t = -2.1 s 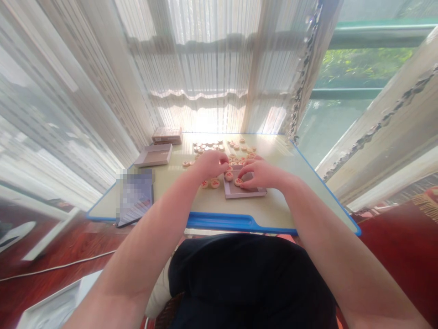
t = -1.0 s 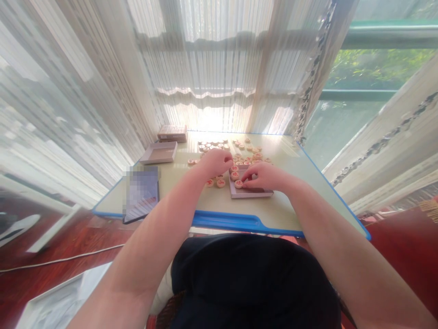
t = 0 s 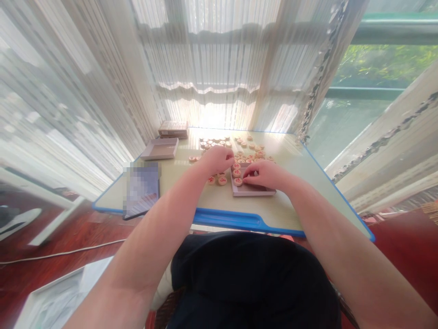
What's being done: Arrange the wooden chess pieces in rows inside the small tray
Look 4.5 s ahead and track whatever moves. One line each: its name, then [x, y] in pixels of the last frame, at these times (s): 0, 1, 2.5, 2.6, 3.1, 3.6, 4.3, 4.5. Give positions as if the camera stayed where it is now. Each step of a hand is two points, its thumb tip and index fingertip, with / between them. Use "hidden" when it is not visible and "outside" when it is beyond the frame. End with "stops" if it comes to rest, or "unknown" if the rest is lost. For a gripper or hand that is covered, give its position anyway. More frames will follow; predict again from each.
left hand: [231, 160]/[228, 165] [230, 161]/[228, 166] [230, 159]/[229, 164] [227, 152]/[228, 152] [224, 146]/[224, 150] [218, 145]/[209, 146] [219, 150]/[211, 149] [220, 150]/[212, 149]
right hand: [245, 180]/[245, 181] [245, 174]/[238, 172] [251, 166]/[244, 166] [256, 162]/[251, 159] [261, 153]/[260, 153] [263, 153]/[261, 151] [270, 154]/[265, 147] [268, 156]/[262, 152]

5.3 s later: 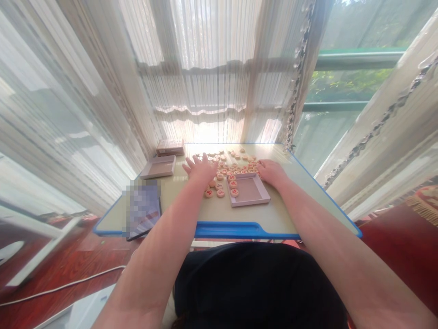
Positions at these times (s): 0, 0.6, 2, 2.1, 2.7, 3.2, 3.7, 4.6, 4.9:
left hand: [217, 162]/[204, 157] [220, 166]/[208, 160] [204, 167]/[208, 161] [206, 165]/[208, 161] [212, 169]/[217, 168] [206, 174]/[208, 172] [207, 175]/[210, 170] [215, 168]/[215, 156] [235, 168]/[235, 154]
right hand: [258, 164]/[258, 163] [258, 163]/[254, 161] [253, 163]/[248, 168] [253, 163]/[248, 168] [252, 164]/[248, 169] [251, 164]/[248, 164] [248, 173]/[246, 172] [250, 172]/[247, 171] [245, 173]/[241, 167]

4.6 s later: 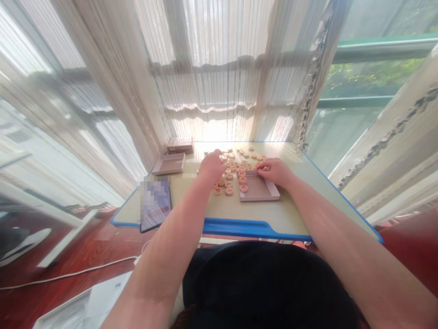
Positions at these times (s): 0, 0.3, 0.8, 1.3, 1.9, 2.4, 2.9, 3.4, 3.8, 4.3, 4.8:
round wooden chess piece with red character: hidden [240, 162] [246, 165] [251, 164] [250, 162] [249, 166] [253, 193] [257, 192] [256, 191] [255, 189] [244, 187]
left hand: [223, 167]/[223, 155] [243, 167]/[243, 153] [247, 170]/[248, 159] [251, 168]/[250, 161] [248, 167]/[248, 156] [247, 167]/[249, 167] [241, 165]/[243, 167] [241, 166]/[242, 169] [241, 168]/[241, 171] stops
right hand: [258, 171]/[256, 170] [253, 172]/[249, 166] [251, 168]/[250, 172] [251, 164]/[250, 171] [252, 162]/[252, 170] [250, 167]/[248, 166] [254, 190]/[252, 187] [260, 192]/[255, 189] [256, 193]/[258, 190] [257, 192]/[256, 190] [244, 188]/[245, 186]

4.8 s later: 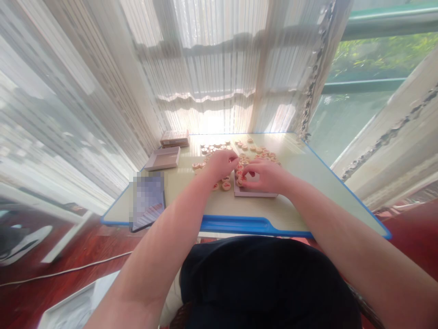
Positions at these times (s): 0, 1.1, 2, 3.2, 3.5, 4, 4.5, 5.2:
round wooden chess piece with red character: hidden hidden hidden [233, 158] [247, 157] [246, 159] [250, 178] [247, 182]
left hand: [237, 161]/[236, 165] [236, 160]/[237, 164] [214, 159]/[216, 159] [238, 158]/[230, 159] [251, 158]/[243, 160] [251, 161]/[246, 159] [232, 160]/[232, 163] [231, 165]/[231, 167]
right hand: [243, 183]/[243, 180] [250, 179]/[249, 183] [249, 169]/[245, 168] [244, 169]/[241, 159] [246, 165]/[244, 156] [246, 165]/[246, 158] [253, 181]/[252, 178] [254, 185]/[252, 183]

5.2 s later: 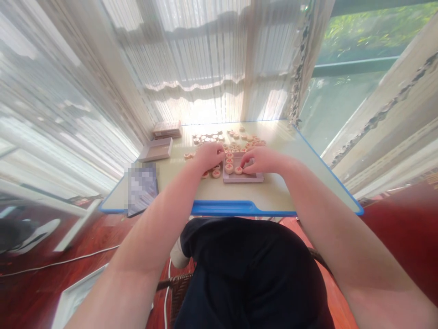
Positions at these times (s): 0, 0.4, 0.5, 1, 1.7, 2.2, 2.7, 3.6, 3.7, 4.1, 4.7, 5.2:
round wooden chess piece with red character: [239, 170] [238, 173] [237, 174] [236, 175] [232, 174] [229, 175] stops
left hand: [222, 154]/[223, 156] [222, 154]/[224, 156] [222, 154]/[224, 156] [223, 152]/[223, 157] [225, 152]/[222, 158] [225, 152]/[221, 160] [219, 147]/[217, 151] [223, 152]/[230, 153] [223, 151]/[230, 153] [222, 153]/[230, 155] [212, 143]/[215, 143] [201, 128]/[210, 137]
right hand: [244, 171]/[242, 171] [239, 176]/[238, 173] [239, 177]/[238, 174] [243, 176]/[240, 173] [237, 176]/[239, 177] [235, 175]/[240, 174] [249, 149]/[249, 141] [246, 151]/[239, 151] [246, 151]/[239, 151] [246, 151]/[243, 151] [244, 151]/[244, 145] [245, 151]/[243, 147]

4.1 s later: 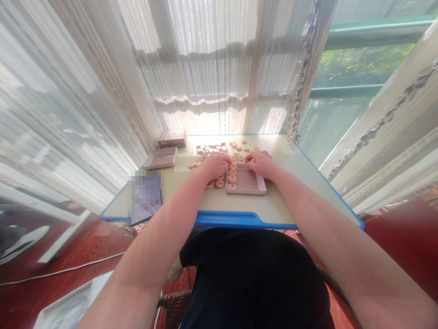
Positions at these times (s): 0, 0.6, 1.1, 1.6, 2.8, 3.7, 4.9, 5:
left hand: [225, 163]/[232, 165] [216, 154]/[218, 153] [207, 139]/[214, 148] [225, 162]/[226, 164] [208, 150]/[213, 147] [215, 149]/[212, 152] [216, 162]/[210, 161] [215, 163]/[212, 161]
right hand: [248, 163]/[245, 162] [246, 162]/[246, 157] [247, 162]/[245, 159] [248, 162]/[245, 162] [248, 162]/[245, 162] [256, 154]/[251, 151] [271, 154]/[264, 150] [270, 154]/[263, 151]

